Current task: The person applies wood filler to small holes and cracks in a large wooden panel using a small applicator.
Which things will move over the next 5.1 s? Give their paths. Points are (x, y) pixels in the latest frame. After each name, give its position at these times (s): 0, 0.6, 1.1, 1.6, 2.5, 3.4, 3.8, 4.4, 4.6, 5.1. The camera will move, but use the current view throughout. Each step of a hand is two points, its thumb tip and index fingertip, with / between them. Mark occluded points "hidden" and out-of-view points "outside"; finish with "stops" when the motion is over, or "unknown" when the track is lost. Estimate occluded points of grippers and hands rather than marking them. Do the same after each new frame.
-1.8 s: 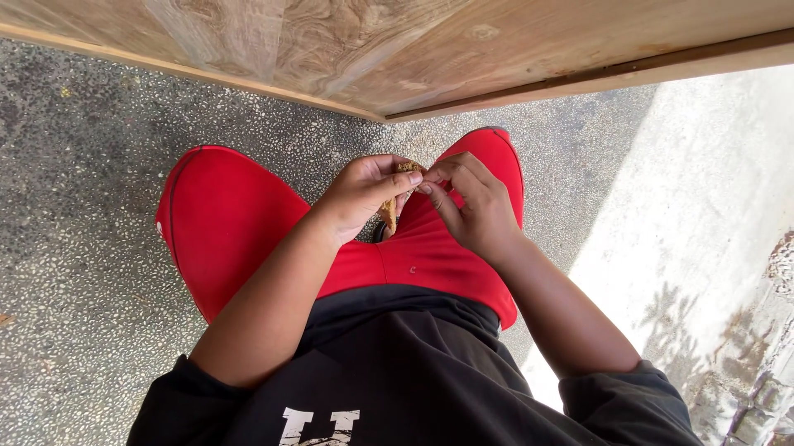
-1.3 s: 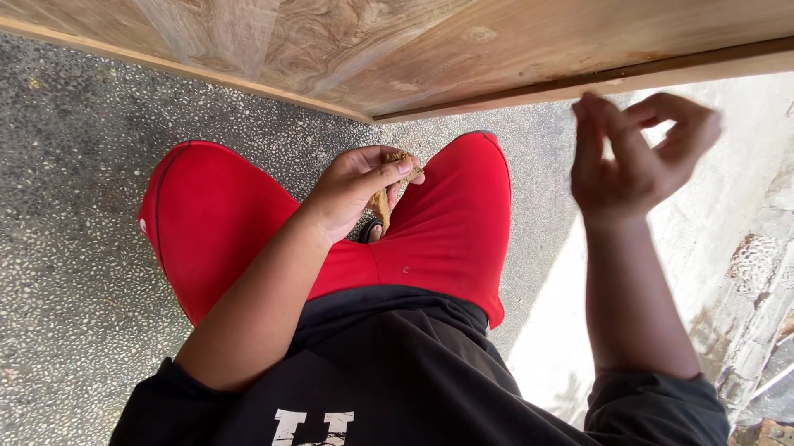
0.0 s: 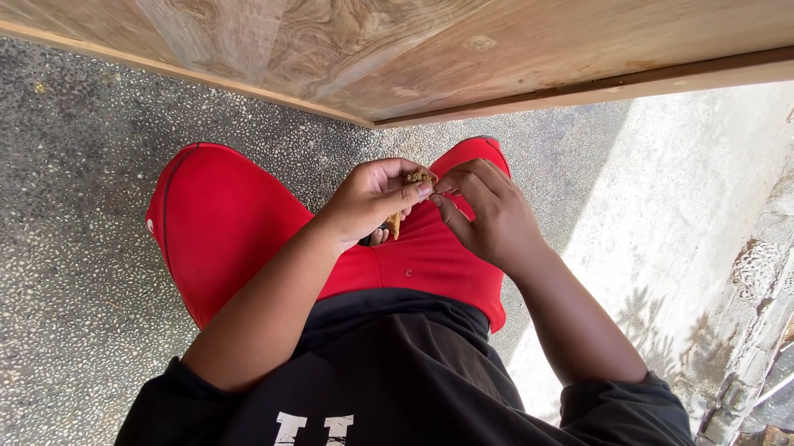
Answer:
lump of tan wood filler: (419, 178) (406, 167) (400, 163) (388, 159) (392, 164) (394, 163) (388, 162) stops
small flat brown applicator: (395, 224) (383, 215) (378, 210) (370, 205) (373, 209) stops
left hand: (424, 190)/(430, 181) (408, 178)/(418, 172) (399, 174)/(410, 165) (391, 167)/(402, 160) (394, 173)/(405, 164) (394, 173)/(408, 165) (389, 171)/(401, 164) (394, 170)/(403, 162) (395, 169)/(404, 161) (387, 174)/(399, 166)
right hand: (439, 189)/(443, 185) (575, 89)/(580, 94) (572, 86)/(589, 116) (578, 90)/(588, 106) (628, 84)/(629, 110) (640, 107)/(687, 90) (529, 89)/(588, 83) (516, 102)/(544, 97) (515, 96)/(547, 89) (519, 98)/(543, 90)

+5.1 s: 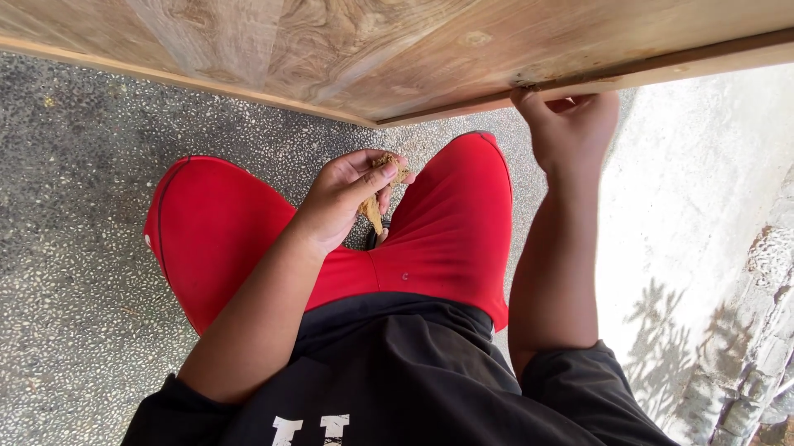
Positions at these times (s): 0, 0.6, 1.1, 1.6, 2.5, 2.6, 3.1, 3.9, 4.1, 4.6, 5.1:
lump of tan wood filler: (390, 165) (389, 164) (389, 161) (395, 158) (390, 159) (389, 158) (391, 159) (394, 158) (391, 158) (405, 159) (402, 160)
left hand: (391, 175)/(403, 167) (389, 175)/(401, 165) (393, 168)/(403, 161) (397, 169)/(410, 163) (391, 169)/(402, 161) (391, 169)/(402, 161) (392, 170)/(404, 161) (394, 170)/(405, 162) (392, 167)/(404, 158) (406, 168)/(418, 161) (402, 171)/(413, 163)
right hand: (521, 94)/(545, 85) (532, 97)/(550, 103) (534, 95)/(544, 89) (519, 93)/(541, 90) (518, 92)/(543, 91) (529, 88)/(544, 88) (529, 95)/(552, 86) (527, 94)/(589, 67) (617, 79)/(747, 77) (546, 90)/(677, 81) (668, 76)/outside

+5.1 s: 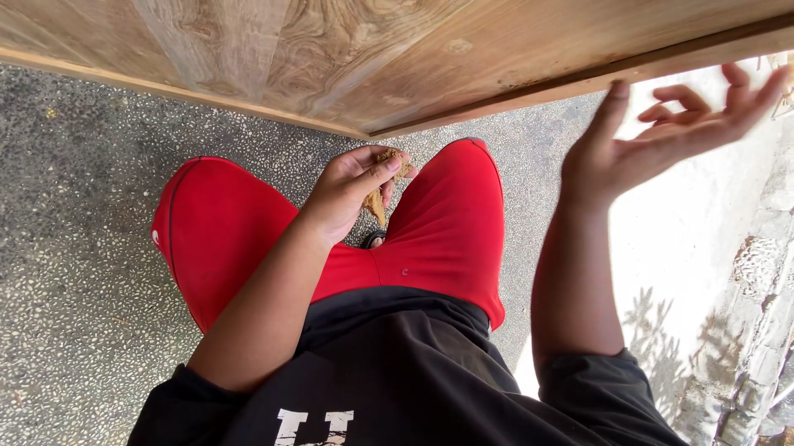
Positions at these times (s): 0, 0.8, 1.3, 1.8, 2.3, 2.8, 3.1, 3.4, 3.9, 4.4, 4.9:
lump of tan wood filler: (395, 157) (389, 152) (379, 145) (383, 144) (350, 123) stops
small flat brown applicator: (375, 206) (372, 200) (369, 189) (385, 191) (659, 148) (586, 80) (578, 116) (519, 124) (585, 98) (623, 90) (577, 80)
left hand: (394, 167)/(405, 160) (389, 162)/(400, 154) (374, 141)/(385, 137) (368, 137)/(381, 134) (338, 124)/(351, 116) (335, 124)/(347, 117) (331, 121)/(346, 114) (339, 122)/(352, 115) (336, 123)/(349, 116) stops
right hand: (631, 78)/(768, 90) (520, 94)/(614, 91) (439, 192)/(419, 198) (389, 202)/(400, 196) (667, 139)/(701, 118) (556, 90)/(552, 84) (575, 107)/(573, 129) (532, 114)/(520, 105) (583, 82)/(563, 93) (586, 69)/(582, 83) (546, 101)/(537, 103)

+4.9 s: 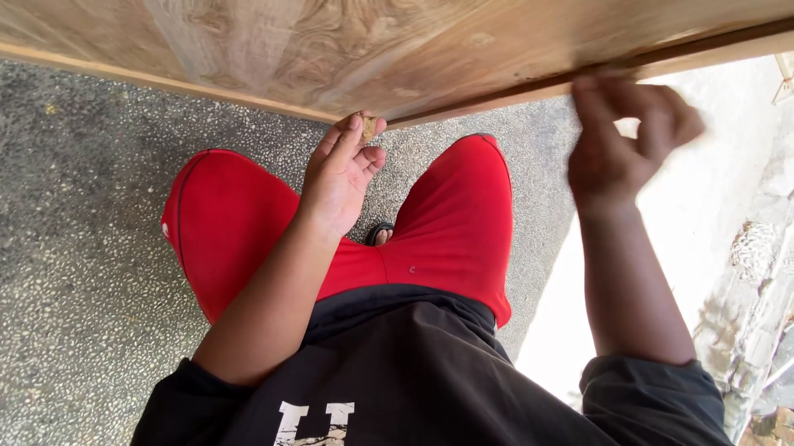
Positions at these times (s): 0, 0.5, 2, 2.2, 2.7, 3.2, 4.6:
small flat brown applicator: (604, 78) (507, 135) (600, 135) (521, 94) (578, 73) (515, 90) (479, 113)
right hand: (571, 99)/(562, 101) (517, 143)/(505, 127) (584, 121)/(614, 120) (516, 97)/(523, 93) (543, 88)/(554, 84) (507, 107)/(493, 100) (478, 134)/(469, 120)

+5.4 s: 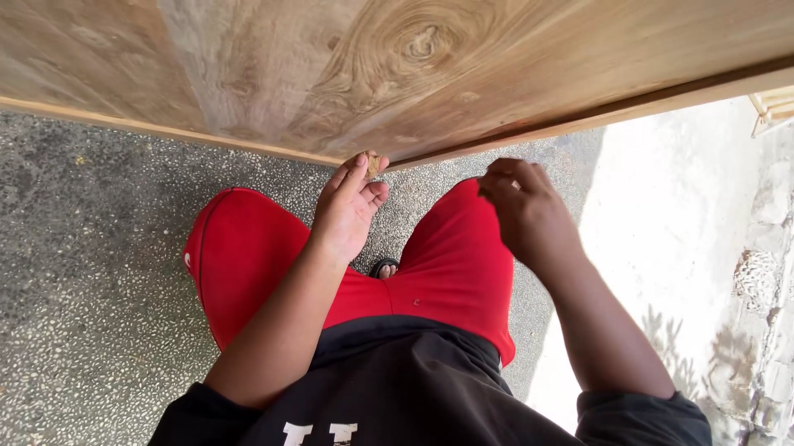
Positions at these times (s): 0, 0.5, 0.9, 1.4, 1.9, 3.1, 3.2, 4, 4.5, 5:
small flat brown applicator: (489, 187) (464, 183) (494, 135) (442, 192) (486, 182) hidden hidden hidden hidden hidden
right hand: (502, 179)/(496, 171) (470, 180)/(462, 176) (486, 152)/(482, 145) (449, 188)/(446, 181) (494, 197)/(496, 190) unknown

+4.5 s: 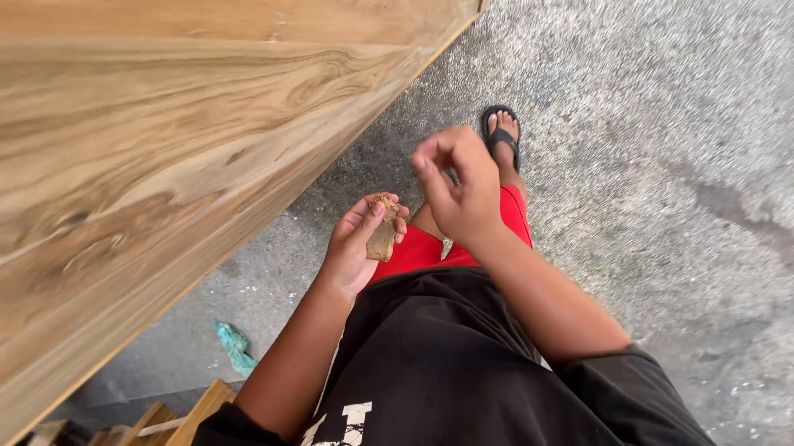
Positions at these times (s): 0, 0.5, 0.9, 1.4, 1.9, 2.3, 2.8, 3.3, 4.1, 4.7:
lump of tan wood filler: (385, 203) (380, 215) (381, 218) (385, 214) (386, 213) (385, 211) (379, 190) (363, 175) (358, 195) (356, 198)
small flat brown applicator: (381, 239) (376, 244) (375, 245) (378, 243) (379, 241) (378, 238) (378, 220) (377, 211) (405, 71) (417, 72)
left hand: (380, 208)/(393, 199) (378, 220)/(387, 213) (379, 221)/(388, 215) (382, 218)/(392, 212) (383, 216)/(393, 210) (382, 215)/(392, 208) (372, 196)/(385, 191) (356, 180)/(369, 161) (354, 200)/(361, 187) (352, 199)/(359, 189)
right hand: (414, 158)/(417, 158) (382, 81)/(386, 69) (369, 63)/(379, 54) (371, 63)/(387, 48) (374, 61)/(390, 45) (375, 64)/(392, 47) (384, 111)/(399, 100) (378, 224)/(395, 204) (395, 85)/(415, 71) (408, 71)/(417, 71)

